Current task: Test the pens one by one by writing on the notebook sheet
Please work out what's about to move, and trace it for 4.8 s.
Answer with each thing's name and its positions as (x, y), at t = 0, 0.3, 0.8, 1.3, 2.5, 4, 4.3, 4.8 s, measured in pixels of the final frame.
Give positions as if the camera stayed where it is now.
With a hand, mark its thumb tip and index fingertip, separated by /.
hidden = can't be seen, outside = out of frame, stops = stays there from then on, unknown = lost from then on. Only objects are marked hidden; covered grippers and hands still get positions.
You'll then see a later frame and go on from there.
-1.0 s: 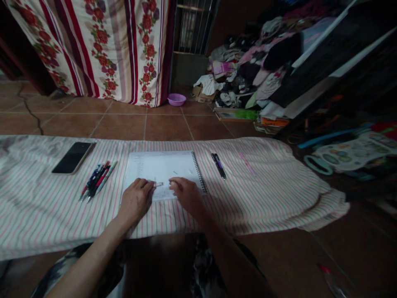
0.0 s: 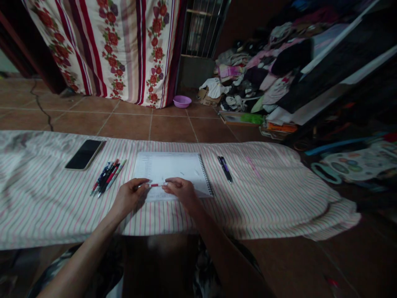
white and red pen barrel: (155, 186) (152, 184) (153, 183) (152, 179) (139, 181) (169, 183) (165, 183) (155, 180)
left hand: (149, 185)/(150, 182) (146, 183)/(144, 177) (148, 181)/(146, 177) (142, 181)/(143, 178) (133, 176)/(136, 175) (172, 192)/(172, 177) (168, 189)/(171, 186) (160, 188)/(160, 183)
right hand: (165, 183)/(165, 181) (163, 184)/(162, 182) (163, 184)/(163, 182) (163, 184)/(162, 175) (165, 183)/(162, 180) (172, 182)/(170, 180) (176, 178)/(174, 170) (198, 180)/(194, 178)

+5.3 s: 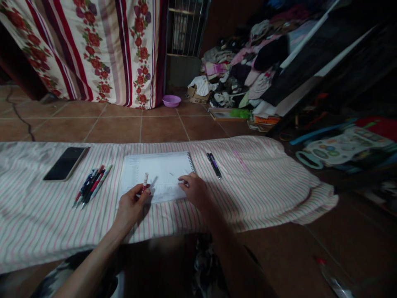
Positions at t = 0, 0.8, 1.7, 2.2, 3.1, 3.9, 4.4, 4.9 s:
white and red pen barrel: (145, 184) (148, 183) (149, 184) (148, 184) (154, 189) stops
thin white ink refill: hidden hidden (169, 182) (167, 174) (178, 173) (176, 177) (173, 177) (172, 178)
right hand: (181, 184)/(179, 180) (180, 185)/(176, 183) (180, 182)/(177, 181) (177, 173)/(176, 172) (192, 169)/(191, 169) (190, 171)/(188, 171) (185, 171)/(183, 171) (183, 171)/(181, 171)

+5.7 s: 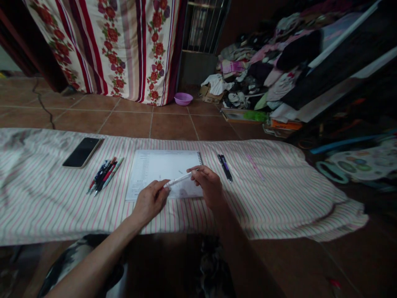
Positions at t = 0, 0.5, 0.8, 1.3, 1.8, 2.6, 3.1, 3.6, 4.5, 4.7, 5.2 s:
thin white ink refill: (182, 177) (181, 178) (180, 179) (179, 180) (177, 181) (175, 181) (174, 182) (173, 182) (172, 182) stops
right hand: (193, 171)/(190, 172) (191, 172)/(189, 172) (189, 173)/(187, 173) (187, 174)/(185, 175) (185, 175)/(183, 176) (183, 175)/(180, 176) (179, 176)/(178, 177) (177, 178)/(175, 178) (175, 180)/(172, 179) (174, 180)/(171, 180) (172, 181)/(170, 181)

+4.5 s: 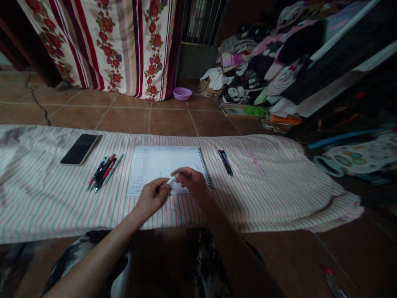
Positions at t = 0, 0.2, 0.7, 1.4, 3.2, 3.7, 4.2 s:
right hand: (177, 175)/(173, 175) (176, 176)/(172, 175) (174, 177)/(171, 177) (173, 177)/(169, 177) (181, 169)/(182, 168) (180, 166)/(180, 167) (184, 164)/(181, 162)

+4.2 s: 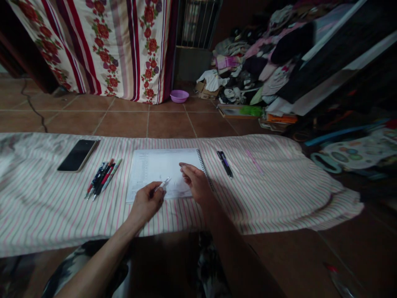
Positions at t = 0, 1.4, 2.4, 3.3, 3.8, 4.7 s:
small pen spring: (181, 166) (179, 167) (174, 170) (170, 172) stops
right hand: (183, 167)/(180, 165) (181, 167)/(180, 167) (179, 168)/(178, 166) (174, 174)/(172, 170) stops

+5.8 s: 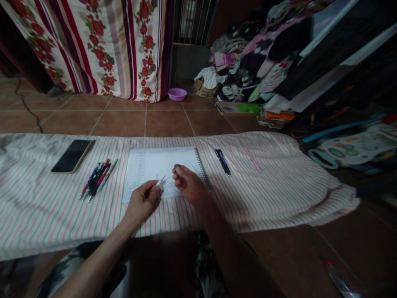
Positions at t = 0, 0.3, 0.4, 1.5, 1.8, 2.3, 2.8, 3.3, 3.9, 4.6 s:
small pen spring: (174, 168) (172, 169) (172, 170) (167, 174) (166, 175) hidden hidden hidden hidden hidden
right hand: (176, 168)/(176, 168) (176, 169)/(176, 169) (175, 169)/(175, 169) (170, 172)/(170, 170) (169, 174)/(168, 171) (168, 175)/(166, 173) (167, 177)/(164, 175) (165, 178)/(163, 173) (163, 179)/(162, 175) (164, 179)/(161, 177)

